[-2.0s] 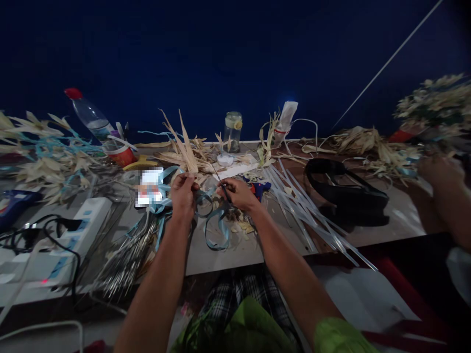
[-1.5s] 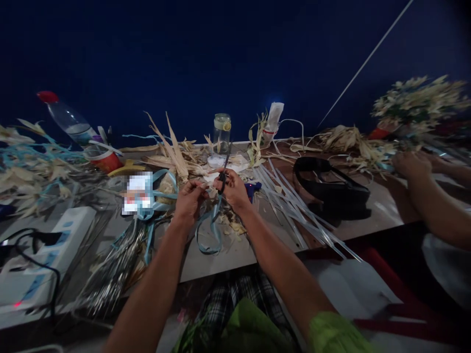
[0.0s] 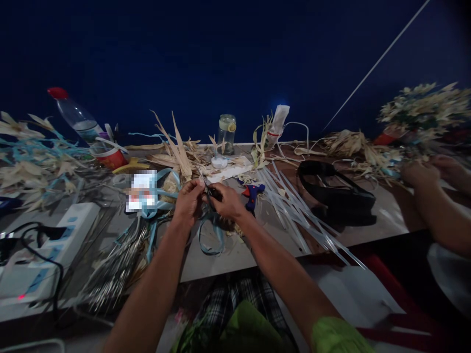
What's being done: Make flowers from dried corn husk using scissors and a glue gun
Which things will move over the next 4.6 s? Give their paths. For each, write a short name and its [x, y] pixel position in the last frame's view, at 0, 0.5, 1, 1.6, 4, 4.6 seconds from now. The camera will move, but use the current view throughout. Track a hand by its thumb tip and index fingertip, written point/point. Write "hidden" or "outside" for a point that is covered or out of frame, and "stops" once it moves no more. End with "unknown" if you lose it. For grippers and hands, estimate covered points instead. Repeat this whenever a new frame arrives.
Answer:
black scissors with blue ribbon: [210, 189] [211, 189] [213, 188] [206, 204] [216, 219] [216, 219]
small corn husk petal: [202, 181] [202, 181] [201, 178] [201, 182] [223, 155] [224, 154]
left hand: [206, 184]/[201, 186] [206, 184]/[200, 185] [204, 184]/[200, 182] [201, 182]/[200, 183] [224, 155]/[222, 156] [223, 155]/[224, 157]
right hand: [208, 198]/[206, 190] [210, 196]/[207, 189] [212, 196]/[215, 184] [206, 207]/[211, 205] [256, 161]/[255, 170] [251, 163]/[251, 172]

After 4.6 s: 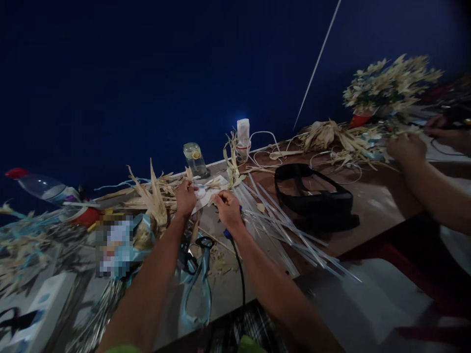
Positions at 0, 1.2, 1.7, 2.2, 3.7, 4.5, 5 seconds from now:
small corn husk petal: [195, 184] [180, 234] hidden hidden [183, 227] [186, 226] [186, 225]
left hand: [194, 185]/[196, 187] [187, 230]/[188, 233] unknown
right hand: [213, 195]/[218, 203] [174, 240]/[178, 248] [105, 238]/[116, 239] [101, 217]/[106, 222] [181, 224]/[185, 229] [187, 217]/[190, 224] [186, 217]/[190, 224]

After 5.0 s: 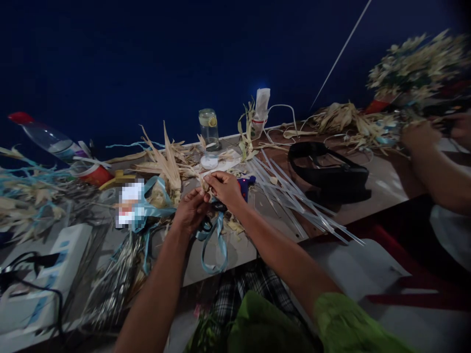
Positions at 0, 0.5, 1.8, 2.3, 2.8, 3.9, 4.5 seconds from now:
blue hot glue gun: [246, 183] [246, 183] [244, 185] [245, 184] [248, 182] [230, 189] [229, 189]
small corn husk petal: [205, 184] [204, 185] [198, 186] [193, 182] [190, 182] stops
left hand: [206, 192]/[204, 194] [205, 192]/[203, 195] [200, 190]/[198, 194] [197, 189]/[195, 192] [194, 189]/[192, 192] [193, 186]/[193, 190] [192, 186]/[190, 188]
right hand: [206, 176]/[208, 184] [205, 177]/[208, 184] [235, 191]/[247, 192] unknown

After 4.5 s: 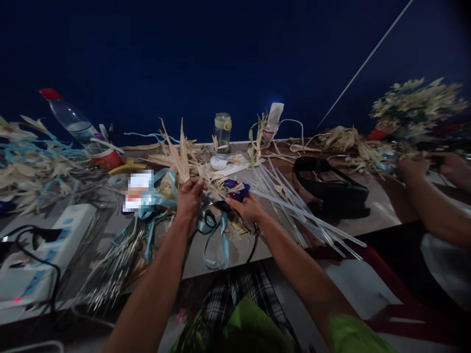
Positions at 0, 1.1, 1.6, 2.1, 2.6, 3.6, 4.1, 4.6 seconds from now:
blue hot glue gun: [237, 189] [244, 187] [252, 185] [253, 182] [250, 185] [247, 188] stops
small corn husk petal: [202, 175] [202, 175] [202, 176] [202, 175] [203, 176] [204, 177] [221, 184] [222, 186]
left hand: [205, 180]/[201, 183] [205, 180]/[202, 184] [206, 181]/[203, 186] [207, 181]/[204, 187] [207, 182]/[204, 185] [209, 183]/[205, 187] [221, 190]/[216, 192] [222, 191]/[216, 193]
right hand: [227, 200]/[228, 205] [233, 194]/[233, 197] [240, 187]/[239, 192] [242, 183]/[240, 189] [246, 178]/[239, 182] [242, 192]/[236, 187] [238, 194]/[234, 193] [242, 194]/[235, 194]

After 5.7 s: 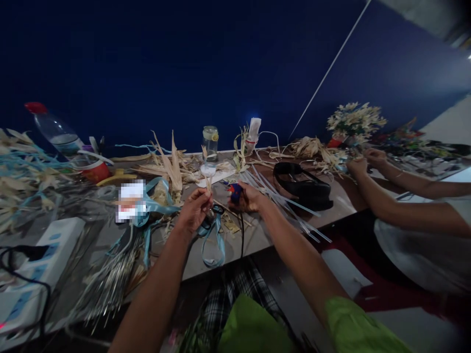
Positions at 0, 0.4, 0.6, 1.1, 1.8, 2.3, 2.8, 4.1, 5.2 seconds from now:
left hand: [212, 193]/[207, 196] [213, 194]/[210, 196] [214, 194]/[210, 196] [214, 194]/[212, 195] [216, 194]/[212, 194] [215, 195]/[212, 192] [215, 196]/[210, 194] [204, 194]/[206, 194] [202, 195]/[204, 195]
right hand: [240, 181]/[232, 195] [232, 185]/[233, 193] [219, 180]/[220, 188] [213, 181]/[216, 190] [218, 185]/[220, 189] [217, 187]/[218, 189] [217, 187]/[219, 190] [220, 178]/[219, 190] [215, 189]/[215, 189]

